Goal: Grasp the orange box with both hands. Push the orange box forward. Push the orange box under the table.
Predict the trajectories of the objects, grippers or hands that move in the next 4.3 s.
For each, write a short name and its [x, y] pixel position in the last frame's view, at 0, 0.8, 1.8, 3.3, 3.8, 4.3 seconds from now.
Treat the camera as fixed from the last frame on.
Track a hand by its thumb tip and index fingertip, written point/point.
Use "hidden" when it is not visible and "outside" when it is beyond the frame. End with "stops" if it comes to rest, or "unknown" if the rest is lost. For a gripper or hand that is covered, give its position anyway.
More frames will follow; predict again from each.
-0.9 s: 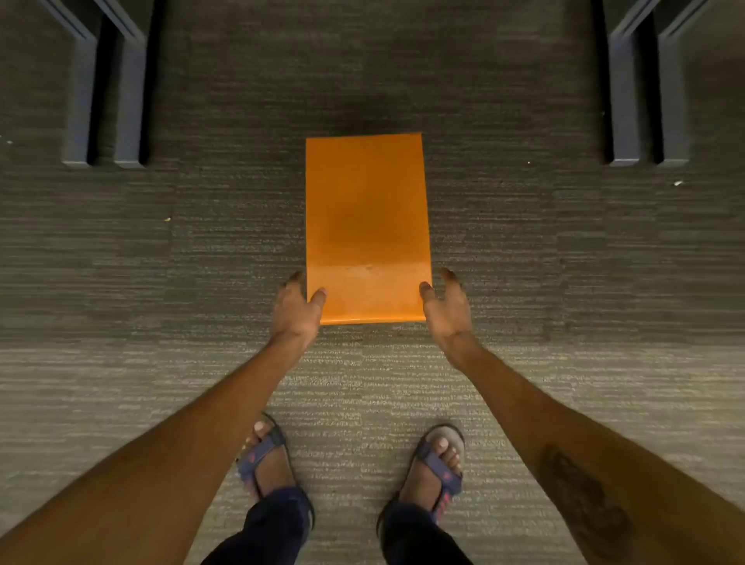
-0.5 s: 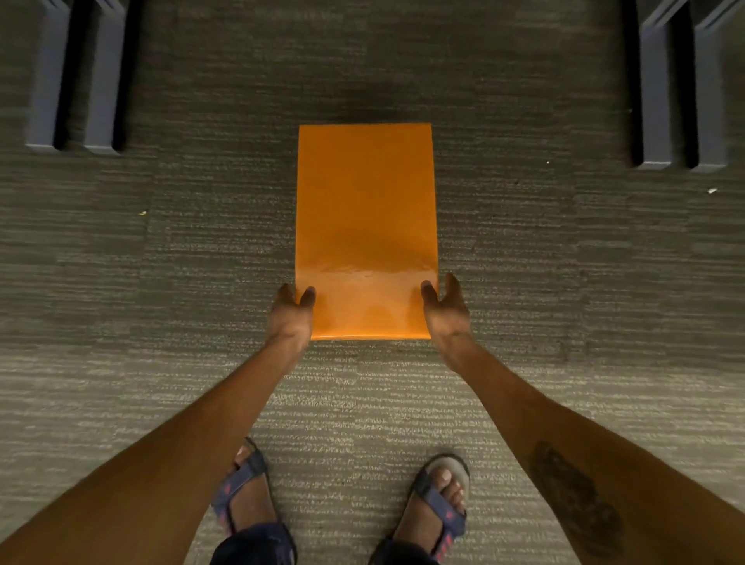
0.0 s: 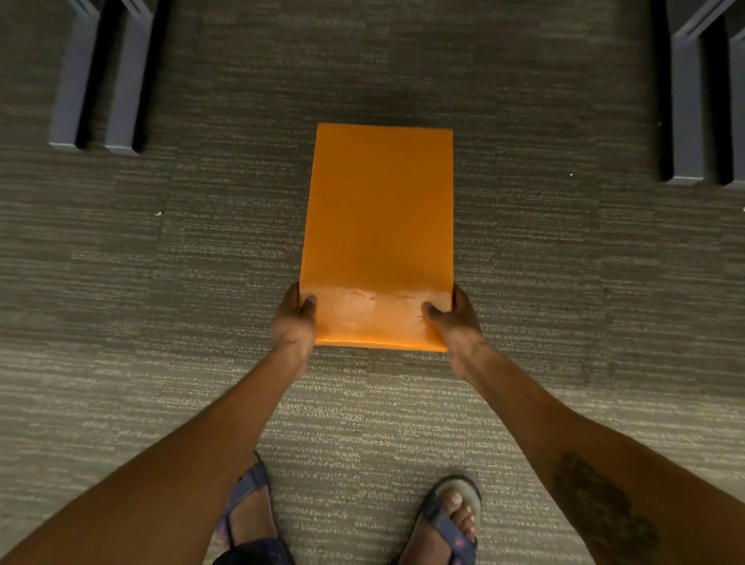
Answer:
orange box: [380, 234] [316, 179] [260, 121] [242, 120] [256, 119] [234, 91]
left hand: [309, 295]/[308, 281] [232, 238]/[245, 227] [191, 167]/[194, 160] [193, 177]/[168, 160] [193, 178]/[189, 177] [166, 147]/[172, 148]
right hand: [423, 305]/[434, 285] [369, 242]/[380, 221] [303, 175]/[314, 160] [289, 186]/[318, 161] [302, 176]/[327, 163] [280, 152]/[288, 153]

